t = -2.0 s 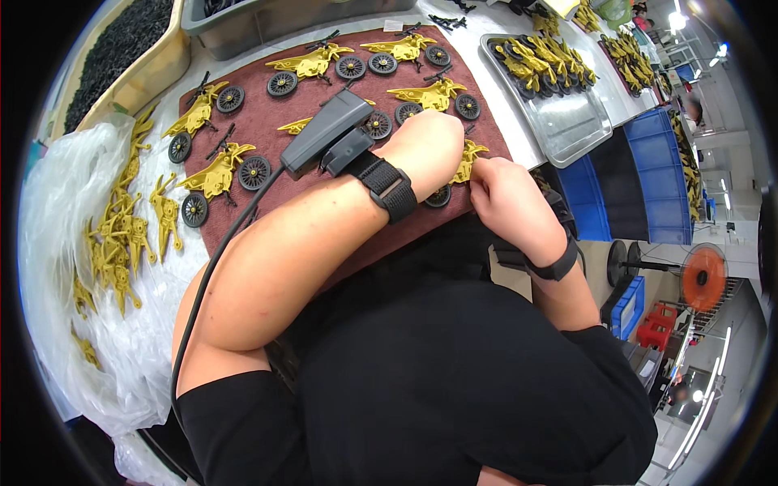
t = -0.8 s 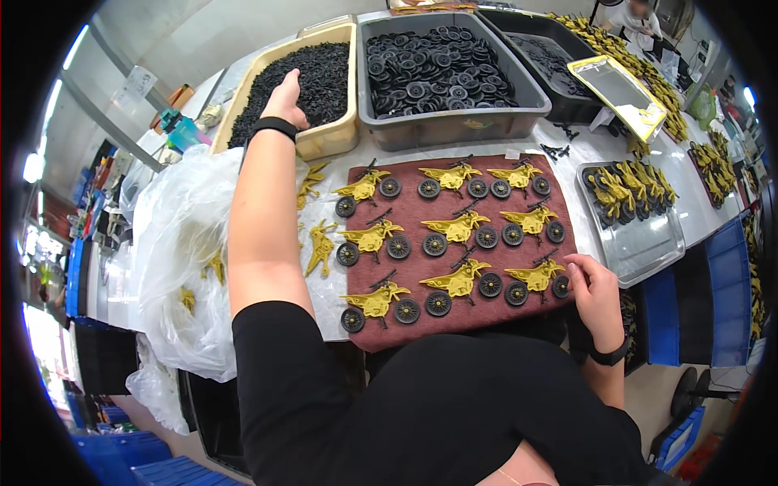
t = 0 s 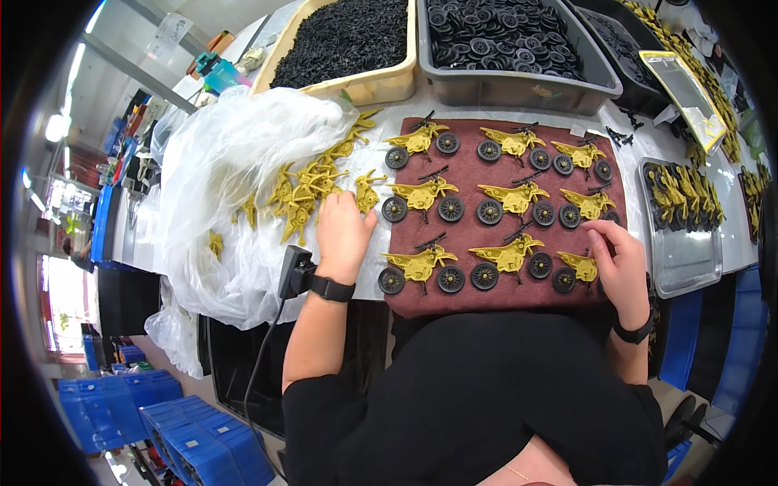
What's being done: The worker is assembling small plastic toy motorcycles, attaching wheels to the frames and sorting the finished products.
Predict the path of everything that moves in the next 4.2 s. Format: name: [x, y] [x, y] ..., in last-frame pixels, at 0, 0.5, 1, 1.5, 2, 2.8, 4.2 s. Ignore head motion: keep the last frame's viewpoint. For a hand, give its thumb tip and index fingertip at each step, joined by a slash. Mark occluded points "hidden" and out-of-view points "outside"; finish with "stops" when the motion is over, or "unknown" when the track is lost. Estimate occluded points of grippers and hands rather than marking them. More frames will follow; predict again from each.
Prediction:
yellow toy motorcycle with black wheels: [419, 264] [419, 264] [419, 264] [419, 264] [419, 264] [422, 265] [434, 296]
yellow motorcycle frame half: [365, 194] [410, 242] [422, 264] [424, 265] [425, 264] [425, 263] [443, 291]
left hand: [372, 217]/[354, 206] [391, 268]/[397, 230] [406, 282]/[414, 255] [409, 282]/[418, 258] [411, 284]/[420, 260] [409, 278]/[417, 257] [427, 312]/[433, 284]
right hand: [593, 235]/[589, 228] [490, 252]/[484, 220] [445, 280]/[439, 246] [447, 283]/[442, 249] [457, 291]/[446, 254] [452, 289]/[440, 256] [444, 319]/[442, 276]

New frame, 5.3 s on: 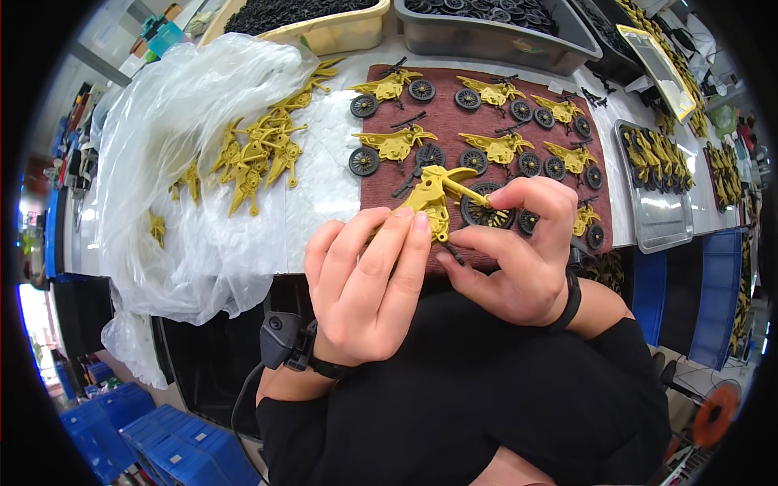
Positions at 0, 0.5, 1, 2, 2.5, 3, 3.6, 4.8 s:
yellow toy motorcycle with black wheels: [425, 204] [444, 213] [454, 219] [453, 254] [411, 235] [413, 243] [405, 245] [407, 212]
yellow motorcycle frame half: [425, 204] [444, 213] [452, 219] [452, 247] [410, 235] [412, 247] [404, 248] [407, 212]
left hand: [408, 253]/[413, 220] [421, 263]/[433, 233] [430, 266]/[442, 243] [440, 267]/[443, 239] [405, 252]/[429, 250] [403, 265]/[386, 222] [382, 254]/[382, 228] [402, 245]/[399, 220]
right hand: [451, 258]/[464, 237] [469, 255]/[468, 273] [470, 263]/[480, 274] [460, 265]/[462, 229] [470, 218]/[453, 169] [443, 254]/[438, 217] [433, 260]/[431, 225] [534, 163]/[502, 144]

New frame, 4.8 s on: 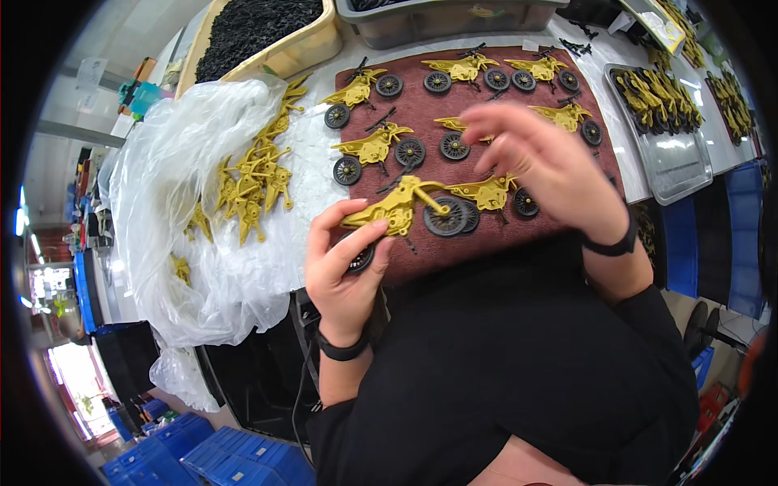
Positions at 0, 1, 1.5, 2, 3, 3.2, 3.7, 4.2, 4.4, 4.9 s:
yellow toy motorcycle with black wheels: [391, 213] [372, 227] stops
yellow toy motorcycle with black wheels: [489, 194] [489, 194] [489, 194] [489, 194] [489, 194] [494, 189] [510, 198] [534, 216] [535, 220] [512, 199]
yellow motorcycle frame half: [391, 213] [372, 227] stops
yellow motorcycle frame half: hidden [271, 183] [325, 165] [493, 186] [494, 187] [494, 187] [511, 202] [533, 221] [528, 215] [507, 203]
left hand: [392, 246]/[380, 224] [293, 195]/[268, 192] [305, 194]/[317, 187] [467, 213]/[476, 172] [475, 216]/[475, 179] [475, 209]/[479, 175] [484, 219]/[481, 193] [509, 243]/[513, 213] [500, 237]/[509, 205] [506, 243]/[460, 153]
right hand: [497, 137]/[465, 123] [535, 182]/[533, 172] [530, 182]/[526, 172] [510, 191]/[511, 163] [506, 210]/[505, 164] [509, 228]/[502, 170] [516, 222]/[512, 166] [524, 240]/[527, 197] [528, 232]/[525, 191] [531, 212]/[519, 173]

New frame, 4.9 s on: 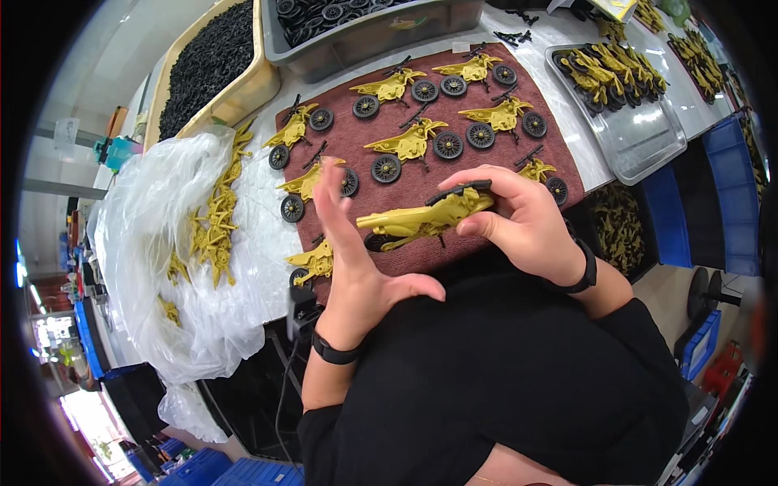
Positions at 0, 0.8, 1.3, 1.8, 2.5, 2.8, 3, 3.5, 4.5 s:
yellow motorcycle frame half: [425, 222] [438, 213] [426, 211] stops
yellow motorcycle frame half: hidden hidden hidden [220, 206] [390, 173] [524, 169] [534, 175] [523, 185] [532, 184]
left hand: [434, 261]/[364, 184] [430, 241]/[414, 195] [408, 229]/[396, 197] [232, 223]/[220, 202] [386, 177]/[388, 115] [501, 191]/[528, 137] [512, 198]/[525, 160] [508, 208]/[511, 177] [522, 202]/[522, 176]
right hand: [462, 224]/[445, 187] [461, 210]/[451, 180] [547, 145]/[535, 118] [532, 162]/[518, 148] [472, 196]/[458, 174] [521, 174]/[510, 163] [552, 174]/[542, 163] [540, 180]/[543, 165] [551, 226]/[545, 166]

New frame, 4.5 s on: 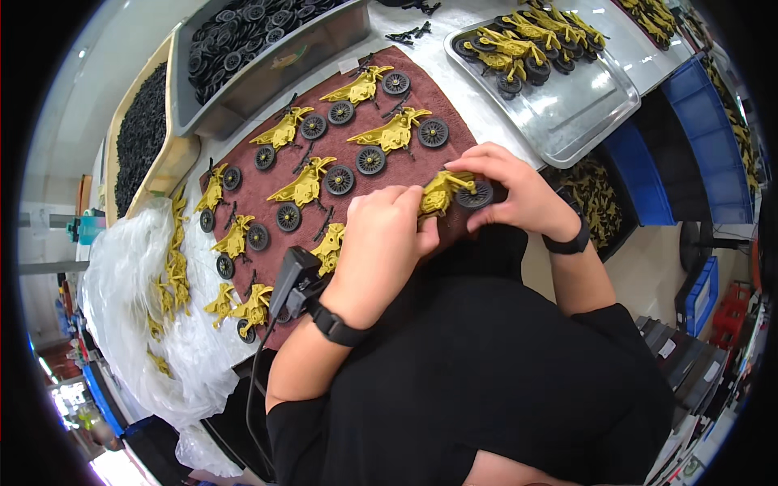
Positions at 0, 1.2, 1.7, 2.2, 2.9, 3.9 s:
yellow toy motorcycle with black wheels: [438, 197] [455, 220] [413, 200] [405, 210] [402, 218] [297, 245]
yellow motorcycle frame half: [438, 197] [457, 226] [412, 201] [404, 214] [401, 222] [297, 245]
left hand: [426, 220]/[420, 193] [443, 248]/[437, 207] [395, 229]/[413, 195] [411, 243]/[346, 164] [409, 236]/[398, 198] [232, 317]/[218, 296]
right hand: [469, 237]/[449, 173] [473, 248]/[459, 198] [471, 177]/[436, 164] [450, 206]/[432, 169] [447, 212]/[432, 182] [408, 151]/[406, 134]

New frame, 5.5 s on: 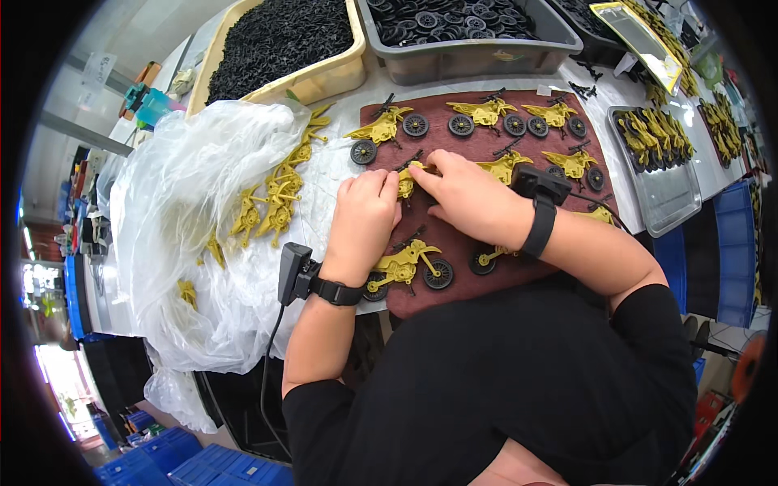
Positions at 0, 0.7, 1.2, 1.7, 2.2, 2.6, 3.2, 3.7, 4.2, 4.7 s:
yellow toy motorcycle with black wheels: [405, 183] [435, 204] [436, 216] [445, 225] [440, 187] [463, 186] [462, 194] [466, 216] [420, 197] [415, 213]
yellow motorcycle frame half: [405, 181] [438, 210] [440, 222] [454, 222] [442, 191] [467, 191] [470, 191] [478, 218] [430, 196] [416, 218]
left hand: [397, 204]/[398, 176] [429, 225]/[419, 207] [434, 241]/[420, 205] [442, 253]/[424, 212] [423, 230]/[423, 201] [435, 235]/[436, 196] [431, 231]/[432, 200] [454, 245]/[445, 214] [414, 230]/[428, 205] [409, 237]/[397, 203]
right hand: [436, 209]/[415, 171] [441, 226]/[433, 190] [449, 234]/[438, 192] [462, 237]/[455, 200] [461, 235]/[476, 207] [476, 233]/[490, 227] [473, 254]/[501, 187] [476, 234]/[475, 197] [469, 191]/[444, 163] [455, 215]/[435, 182]

